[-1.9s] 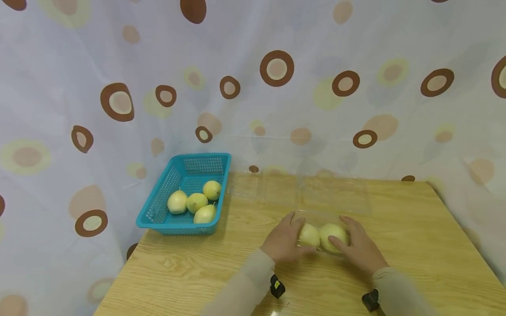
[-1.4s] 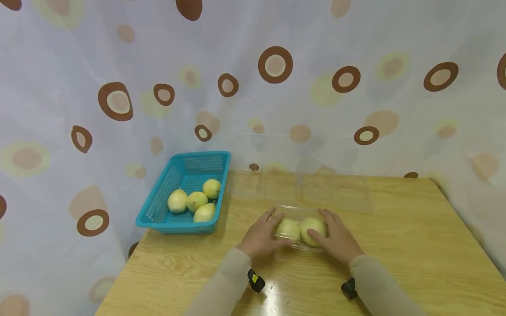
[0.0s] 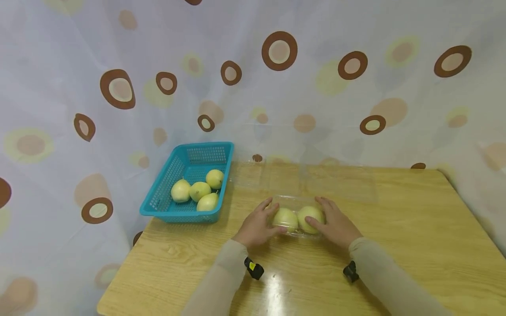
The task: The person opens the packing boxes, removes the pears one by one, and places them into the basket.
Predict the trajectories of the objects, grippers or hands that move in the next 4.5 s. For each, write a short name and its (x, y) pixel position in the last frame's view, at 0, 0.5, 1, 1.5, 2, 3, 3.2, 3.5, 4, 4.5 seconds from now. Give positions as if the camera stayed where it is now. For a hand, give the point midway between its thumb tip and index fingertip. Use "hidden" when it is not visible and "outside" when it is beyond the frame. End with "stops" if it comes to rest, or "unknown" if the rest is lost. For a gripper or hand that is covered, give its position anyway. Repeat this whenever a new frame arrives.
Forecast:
left hand: (287, 213) (285, 210) (271, 217) (295, 240) (310, 234) (313, 232) stops
right hand: (315, 205) (314, 203) (329, 208) (330, 226) stops

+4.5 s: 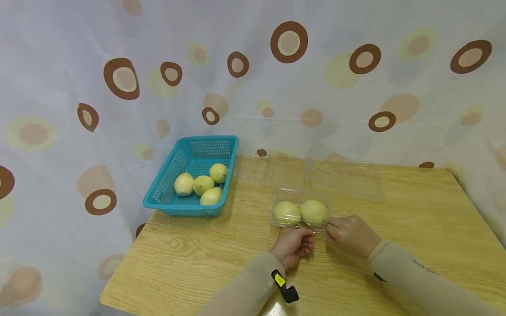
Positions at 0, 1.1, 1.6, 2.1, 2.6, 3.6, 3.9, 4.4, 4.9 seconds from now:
clear plastic clamshell box: (300, 212) (301, 211) (304, 210) (303, 211) (302, 211) (304, 205) (304, 199) stops
right hand: (334, 228) (333, 228) (336, 217) (337, 221) (336, 220) (340, 186) (340, 179) (340, 190) (337, 206)

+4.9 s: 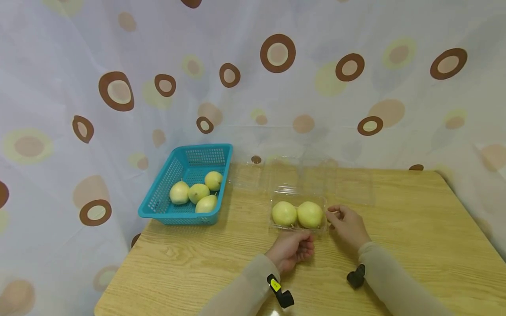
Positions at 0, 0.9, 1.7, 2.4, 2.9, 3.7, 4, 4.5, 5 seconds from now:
smaller yellow pear: (284, 213) (286, 214) (288, 216) (289, 215) (288, 213) (288, 209) (282, 204) (260, 194) (231, 182)
left hand: (317, 233) (296, 209) (297, 214) (297, 215) (297, 214) (297, 209) (292, 204) (271, 192) (243, 181)
right hand: (330, 208) (327, 215) (327, 216) (327, 216) (327, 217) (328, 221) stops

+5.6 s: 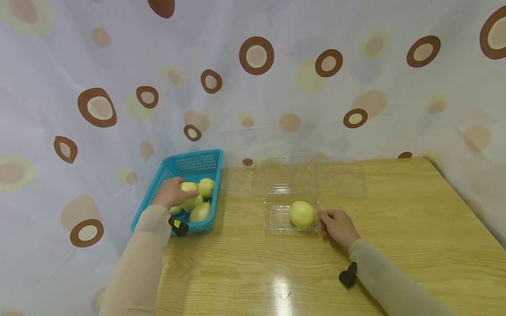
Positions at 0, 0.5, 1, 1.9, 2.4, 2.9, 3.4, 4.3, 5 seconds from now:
smaller yellow pear: (188, 190) (177, 205) (176, 212) (180, 216) stops
left hand: (200, 186) (191, 196) (189, 205) (191, 216) (198, 192) (236, 190) (271, 198) (302, 202) (309, 209)

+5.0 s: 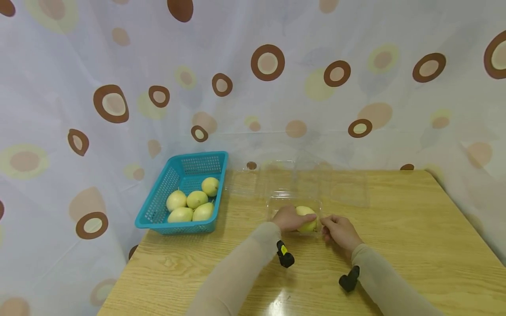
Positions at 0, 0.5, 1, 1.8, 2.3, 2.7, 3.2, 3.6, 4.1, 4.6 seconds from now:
clear plastic clamshell box: (294, 201) (294, 201) (294, 202) (293, 200) (294, 213) stops
larger yellow pear: (304, 219) (305, 219) (305, 220) (306, 217) (296, 213) (280, 208) (252, 196) (221, 188) (189, 189) (168, 195)
left hand: (311, 214) (311, 215) (312, 215) (314, 209) (303, 206) (288, 201) (260, 188) (230, 181) (198, 183) (181, 189)

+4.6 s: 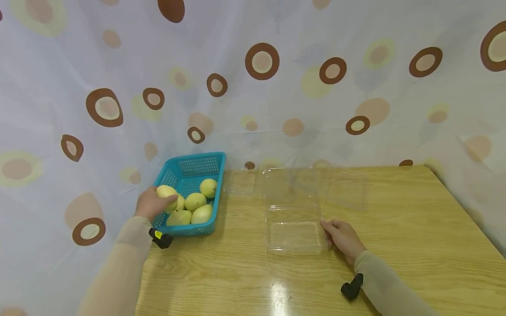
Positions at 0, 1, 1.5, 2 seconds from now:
left hand: (178, 192) (173, 202) (175, 199) unknown

